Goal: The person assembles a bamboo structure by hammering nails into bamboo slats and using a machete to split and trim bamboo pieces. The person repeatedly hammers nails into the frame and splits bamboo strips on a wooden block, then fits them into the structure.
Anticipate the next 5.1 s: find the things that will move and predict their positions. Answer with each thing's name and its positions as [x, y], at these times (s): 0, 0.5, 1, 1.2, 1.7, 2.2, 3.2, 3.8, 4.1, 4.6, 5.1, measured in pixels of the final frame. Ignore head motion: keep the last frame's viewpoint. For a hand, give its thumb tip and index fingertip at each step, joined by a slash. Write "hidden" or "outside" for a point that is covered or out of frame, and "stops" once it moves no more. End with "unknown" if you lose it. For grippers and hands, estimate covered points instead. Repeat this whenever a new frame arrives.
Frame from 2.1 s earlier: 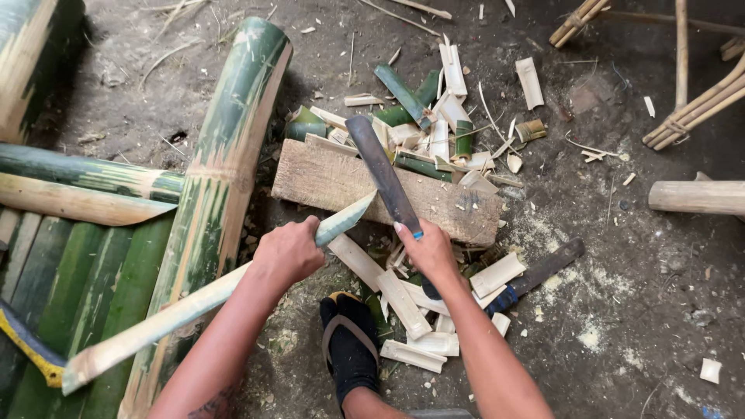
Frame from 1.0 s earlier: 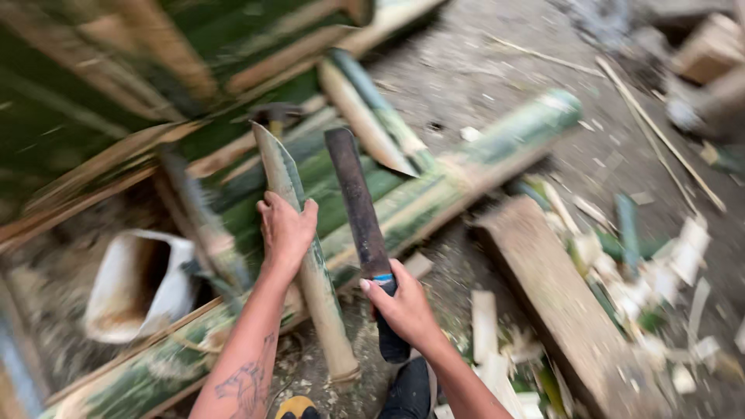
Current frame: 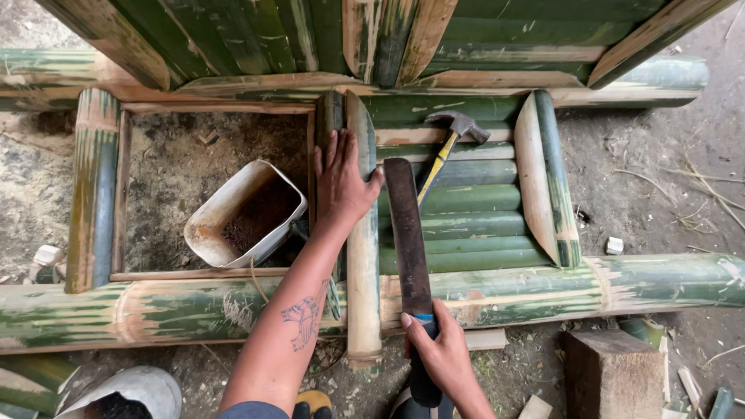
machete with blue-banded handle: [412, 277] [408, 281] [457, 273] [471, 275] [460, 274] [529, 287] outside outside outside outside outside
pointed bamboo slat: [363, 230] [363, 233] [363, 233] [362, 228] [361, 227] [362, 230] outside outside outside outside outside
left hand: [377, 170]/[348, 133] [374, 170]/[347, 131] [376, 169]/[345, 125] [375, 170]/[345, 127] [375, 170]/[346, 128] [366, 181]/[374, 139] outside outside outside outside outside
right hand: [404, 319]/[409, 318] [401, 321]/[404, 321] [497, 295]/[514, 296] [496, 285]/[517, 282] [482, 276]/[483, 268] [555, 326]/[558, 314] outside outside outside outside outside

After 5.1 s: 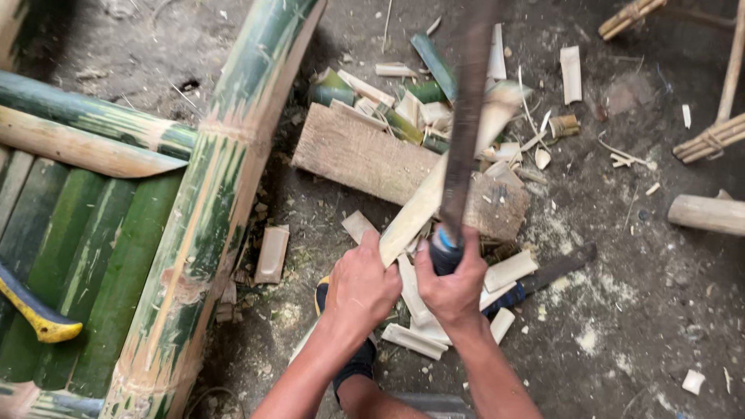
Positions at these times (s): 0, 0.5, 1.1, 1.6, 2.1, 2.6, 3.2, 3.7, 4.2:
machete with blue-banded handle: [463, 140] [406, 165] [424, 158] [425, 158] [413, 188] [437, 204] [426, 188] [436, 183] [414, 149]
pointed bamboo slat: [398, 233] [374, 253] [371, 255] [358, 262] [355, 264] [352, 267] [338, 246] [354, 188] [372, 184]
left hand: [384, 268]/[372, 257] [369, 278]/[354, 274] [361, 273]/[354, 264] [351, 274]/[346, 265] [358, 273]/[353, 277] [366, 275]/[354, 262] [318, 267]/[313, 276] [323, 185]/[284, 186] [356, 185]/[303, 174]
right hand: [416, 244]/[434, 232] [408, 242]/[421, 230] [415, 235]/[430, 222] [408, 245]/[420, 232] [399, 257]/[407, 253] [399, 266]/[403, 263] [411, 259]/[420, 257] [438, 268]/[453, 246] [443, 268]/[459, 246]

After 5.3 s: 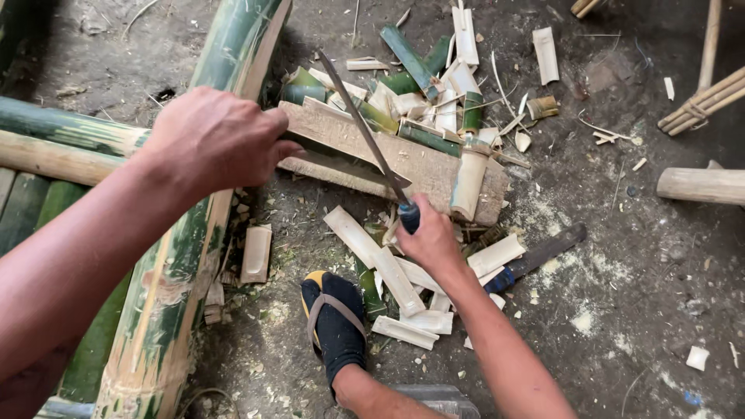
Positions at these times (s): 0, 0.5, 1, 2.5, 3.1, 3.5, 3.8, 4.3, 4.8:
machete with blue-banded handle: [370, 145] [368, 148] [366, 147] [376, 158] [404, 199] [377, 200] [378, 210] [362, 222] [407, 226]
pointed bamboo slat: [320, 154] [318, 155] [316, 146] [305, 146] [281, 185] [295, 233] [298, 238] [301, 235] [308, 240]
left hand: [295, 153]/[243, 153] [285, 151]/[240, 150] [282, 139]/[234, 142] [272, 137]/[233, 138] [258, 174]/[236, 197] [271, 251]/[264, 257] [267, 249]/[255, 259] [279, 263]/[260, 275] [279, 261]/[279, 282]
right hand: [400, 227]/[410, 208] [398, 230]/[408, 214] [397, 220]/[407, 203] [395, 228]/[406, 215] [390, 244]/[396, 241] [385, 243]/[391, 240] [381, 250]/[391, 251] [383, 275]/[392, 274] [404, 270]/[418, 259]

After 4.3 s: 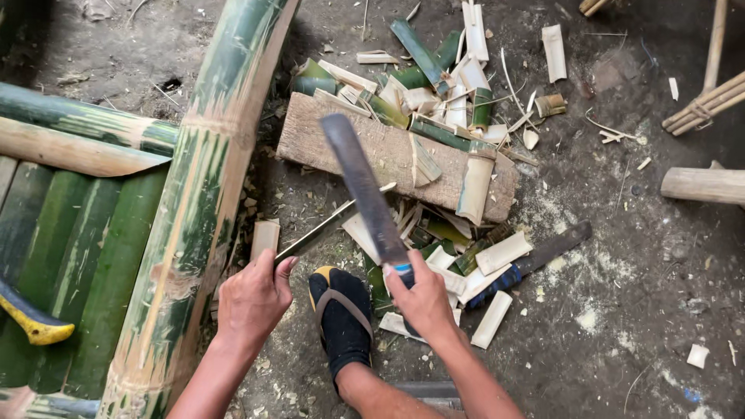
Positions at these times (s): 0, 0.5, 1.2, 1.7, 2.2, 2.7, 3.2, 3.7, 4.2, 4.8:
machete with blue-banded handle: [375, 221] [418, 226] [346, 233] hidden hidden hidden hidden hidden hidden hidden
pointed bamboo slat: [312, 233] [318, 239] outside outside outside outside outside outside outside outside
yellow and black claw hammer: [14, 307] [14, 307] [14, 307] outside outside outside outside outside outside outside
left hand: [290, 261]/[270, 273] [289, 259]/[288, 280] outside outside outside outside outside outside outside outside
right hand: [393, 275]/[402, 274] [413, 270]/[427, 260] [39, 345]/[3, 324] [27, 328]/outside outside outside outside outside outside/[17, 346] outside

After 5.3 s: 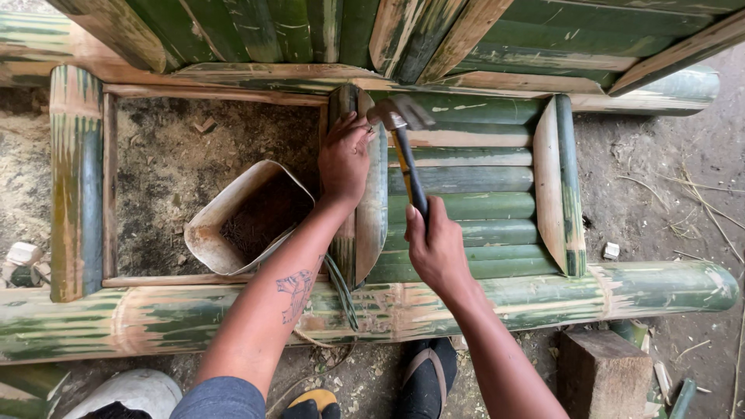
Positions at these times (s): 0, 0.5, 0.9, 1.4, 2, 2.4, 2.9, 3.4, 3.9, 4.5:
yellow and black claw hammer: [412, 177] [416, 175] [416, 175] [420, 168] [418, 188] [420, 189] [424, 190] [406, 178] [417, 182] [409, 182]
left hand: [362, 134]/[366, 126] [364, 138]/[370, 133] [362, 136]/[370, 132] [360, 135]/[366, 136] [365, 134]/[368, 133] [378, 180]/[365, 118] [378, 191]/[362, 112] stops
right hand: [409, 205]/[417, 208] [412, 208]/[419, 213] [412, 202]/[421, 215] [417, 202]/[427, 211] [420, 213]/[428, 224] [421, 213]/[432, 226] [424, 215]/[430, 233] [367, 222]/[401, 219] [378, 227]/[409, 221] [378, 222]/[406, 222]

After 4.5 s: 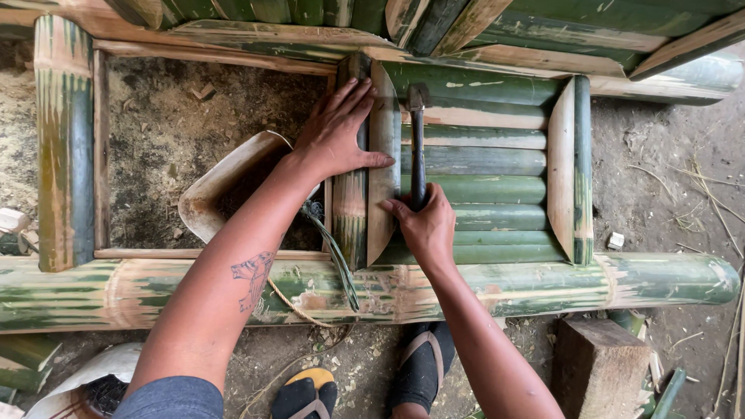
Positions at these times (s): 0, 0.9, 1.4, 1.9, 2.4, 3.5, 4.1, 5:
yellow and black claw hammer: [418, 161] [438, 163] [440, 167] [453, 148] [434, 150] [414, 157] [139, 404] [153, 408]
left hand: [389, 166]/[368, 91] [388, 173]/[373, 85] [387, 171]/[372, 81] [388, 169]/[376, 84] [385, 163]/[371, 73] [385, 163]/[344, 71] outside [127, 382]/[135, 388]
right hand: [384, 201]/[413, 202] [443, 185]/[429, 197] [444, 191]/[433, 206] [444, 191]/[445, 195] [427, 188]/[434, 193] [419, 174]/[432, 184] outside/[209, 406] outside

